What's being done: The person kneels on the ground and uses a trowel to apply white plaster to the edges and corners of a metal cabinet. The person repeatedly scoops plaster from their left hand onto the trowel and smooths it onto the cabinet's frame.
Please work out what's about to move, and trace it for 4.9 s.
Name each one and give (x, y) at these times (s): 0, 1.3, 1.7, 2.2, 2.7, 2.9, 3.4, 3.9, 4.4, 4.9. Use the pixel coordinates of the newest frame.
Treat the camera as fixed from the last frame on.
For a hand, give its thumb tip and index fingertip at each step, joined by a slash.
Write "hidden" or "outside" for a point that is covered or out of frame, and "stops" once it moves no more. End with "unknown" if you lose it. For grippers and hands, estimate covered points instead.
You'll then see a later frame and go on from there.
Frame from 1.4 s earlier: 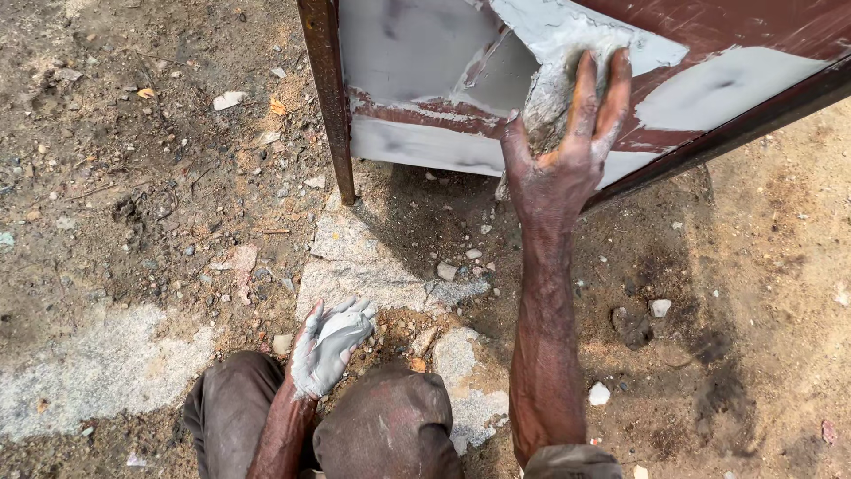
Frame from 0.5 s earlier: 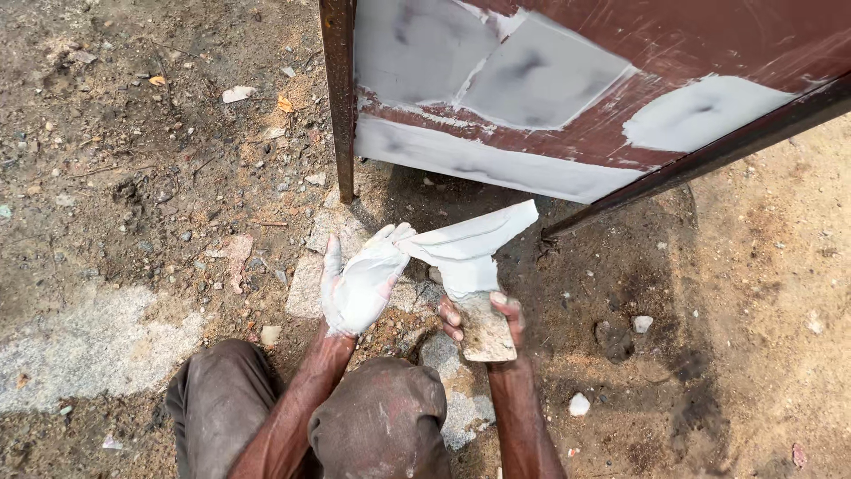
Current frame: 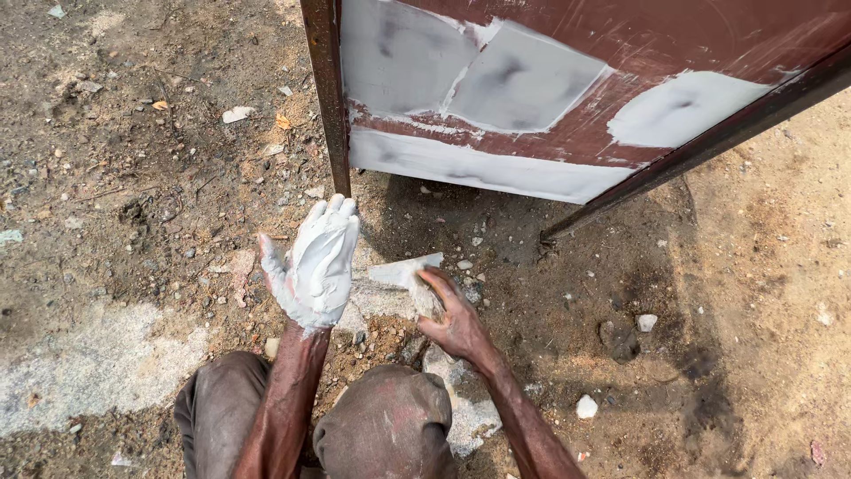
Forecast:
plaster-coated T-shaped trowel: (415, 282) (601, 220) (666, 183) (665, 158) (612, 127) (606, 195) (419, 287) (508, 281) (650, 121) (628, 119)
left hand: (258, 239)/(322, 206) (353, 269)/(380, 278) (341, 294)/(370, 304) (328, 302)/(359, 310) (358, 247)/(383, 246) (383, 207)/(414, 201) (357, 230)/(405, 210) (307, 213)/(374, 190) (300, 268)/(348, 261) (328, 261)/(369, 264)
right hand: (426, 324)/(424, 272) (599, 249)/(600, 220) (664, 183)/(690, 173) (665, 144)/(699, 153) (580, 106)/(642, 128) (606, 225)/(597, 205) (428, 345)/(431, 281) (500, 318)/(524, 270) (612, 179)/(686, 129) (595, 169)/(665, 118)

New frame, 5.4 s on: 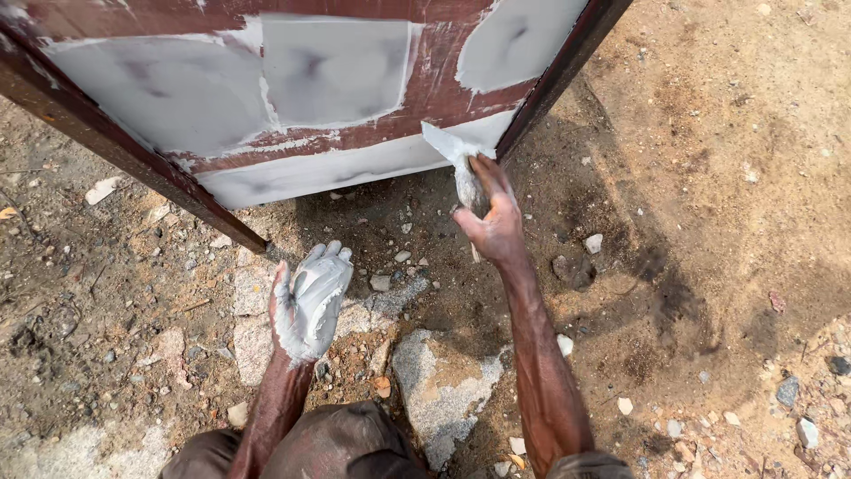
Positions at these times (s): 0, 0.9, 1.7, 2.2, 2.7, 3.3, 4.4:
plaster-coated T-shaped trowel: (463, 166) (391, 266) (429, 223) (363, 339) (358, 291) (386, 316) (466, 182)
left hand: (280, 266)/(324, 248) (155, 286)/(234, 227) (222, 314)/(279, 277) (277, 250)/(342, 232) (282, 265)/(333, 254) (304, 260)/(338, 249) (263, 362)/(309, 356)
right hand: (460, 211)/(476, 160) (397, 305)/(396, 251) (434, 245)/(441, 208) (396, 335)/(358, 329) (380, 340)/(373, 278) (398, 358)/(395, 298) (454, 189)/(487, 172)

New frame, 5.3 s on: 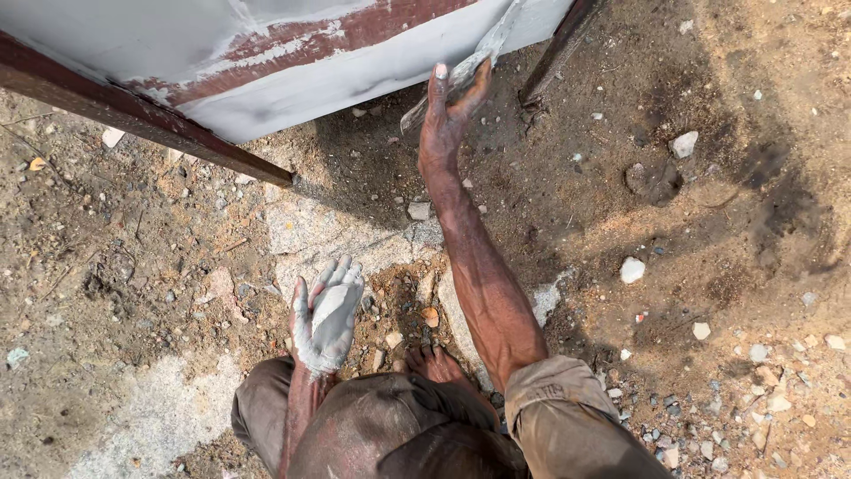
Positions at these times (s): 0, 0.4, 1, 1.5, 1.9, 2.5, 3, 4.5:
plaster-coated T-shaped trowel: (479, 60) (466, 212) (418, 253) (536, 88) (546, 47) (461, 53) (370, 79) (464, 197)
left hand: (294, 281)/(334, 260) (300, 230)/(363, 200) (298, 198)/(361, 173) (304, 247)/(347, 235) (318, 298)/(355, 286) (311, 316)/(347, 299) (281, 342)/(317, 317) (273, 212)/(330, 190)
right hand: (439, 72)/(495, 60) (501, 243)/(454, 224) (434, 287)/(428, 232) (527, 115)/(545, 82) (542, 52)/(580, 28) (423, 68)/(485, 54) (324, 112)/(388, 80) (475, 229)/(470, 183)

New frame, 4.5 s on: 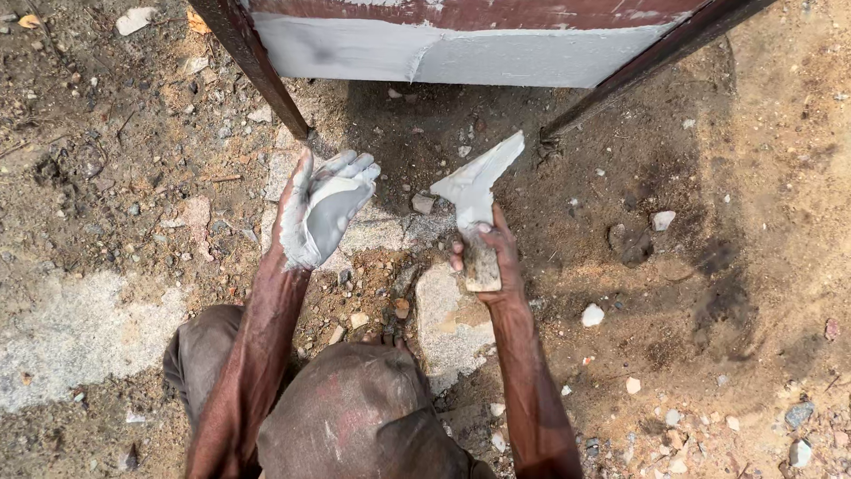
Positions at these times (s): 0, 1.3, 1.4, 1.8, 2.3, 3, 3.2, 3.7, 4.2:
plaster-coated T-shaped trowel: (475, 202) (453, 69) (430, 68) (381, 107) (357, 248) (595, 108) (597, 96) (599, 89) (441, 91)
left hand: (294, 154)/(352, 155) (253, 305)/(290, 294) (240, 299)/(283, 282) (224, 238)/(263, 214) (287, 191)/(342, 161) (259, 246)/(312, 226) (258, 260)/(309, 242) (268, 265)/(316, 248) (245, 276)/(292, 255)
right hand: (480, 233)/(481, 192) (417, 69)/(481, 71) (384, 65)/(453, 63) (365, 136)/(403, 97) (384, 296)/(377, 232) (587, 112)/(617, 103) (596, 99)/(627, 93) (606, 87)/(630, 82) (426, 105)/(459, 85)

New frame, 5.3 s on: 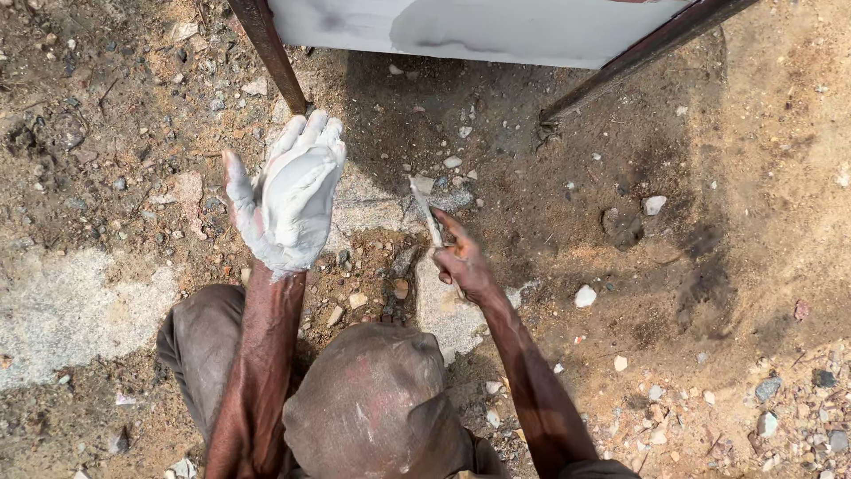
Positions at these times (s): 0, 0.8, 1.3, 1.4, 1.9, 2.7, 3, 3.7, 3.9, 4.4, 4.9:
plaster-coated T-shaped trowel: (432, 226) (410, 109) (572, 115) (555, 137) (395, 220) (320, 246) (377, 240) (442, 146) (391, 41) outside outside
left hand: (225, 162)/(299, 127) (191, 268)/(247, 241) (213, 257)/(268, 235) (223, 244)/(281, 222) (318, 159)/(357, 147) (246, 212)/(310, 165) (213, 193)/(272, 148) (245, 200)/(292, 192) (268, 224)/(311, 211) (274, 241)/(315, 224) (276, 246)/(316, 229)
right hand: (438, 257)/(441, 208) (396, 130)/(413, 99) (559, 127)/(585, 115) (547, 155)/(560, 135) (418, 233)/(391, 207) (356, 296)/(326, 240) (397, 274)/(373, 211) (471, 169)/(444, 159) (433, 91)/(396, 38) outside (417, 7)/outside

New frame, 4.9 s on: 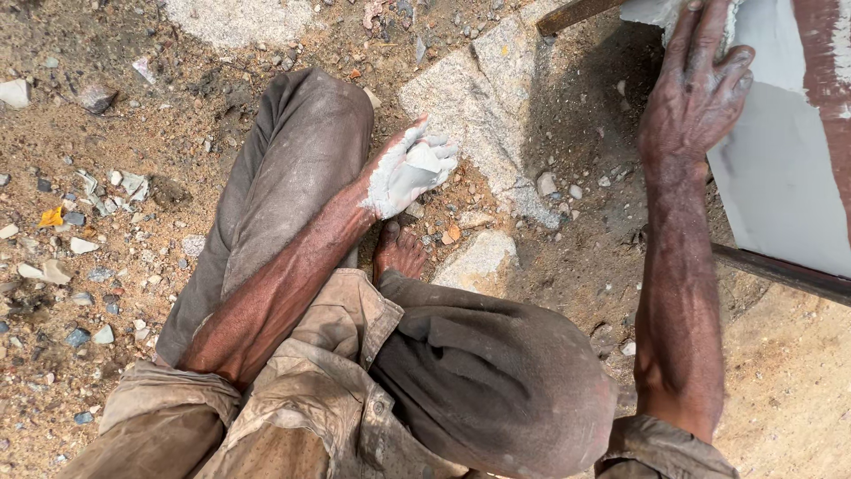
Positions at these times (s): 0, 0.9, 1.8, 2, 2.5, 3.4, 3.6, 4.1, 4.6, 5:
plaster-coated T-shaped trowel: (691, 16) (719, 89) (505, 185) (574, 198) (579, 197) (728, 72) (732, 68) (596, 137) (472, 153) (516, 179)
left hand: (423, 112)/(453, 133) (424, 121)/(451, 140) (435, 25)/(513, 34) (415, 31)/(490, 42) (400, 56)/(482, 87) (342, 90)/(406, 108) (347, 91)/(407, 114) (376, 62)/(427, 81) (431, 66)/(497, 85) (438, 4)/(511, 35)
right hand: (701, 81)/(702, 26) (700, 147)/(715, 103) (491, 241)/(514, 192) (566, 239)/(541, 201) (572, 219)/(590, 195) (647, 88)/(726, 82) (656, 75)/(733, 80) (563, 153)/(619, 139) (454, 224)/(495, 166) (491, 206)/(528, 170)

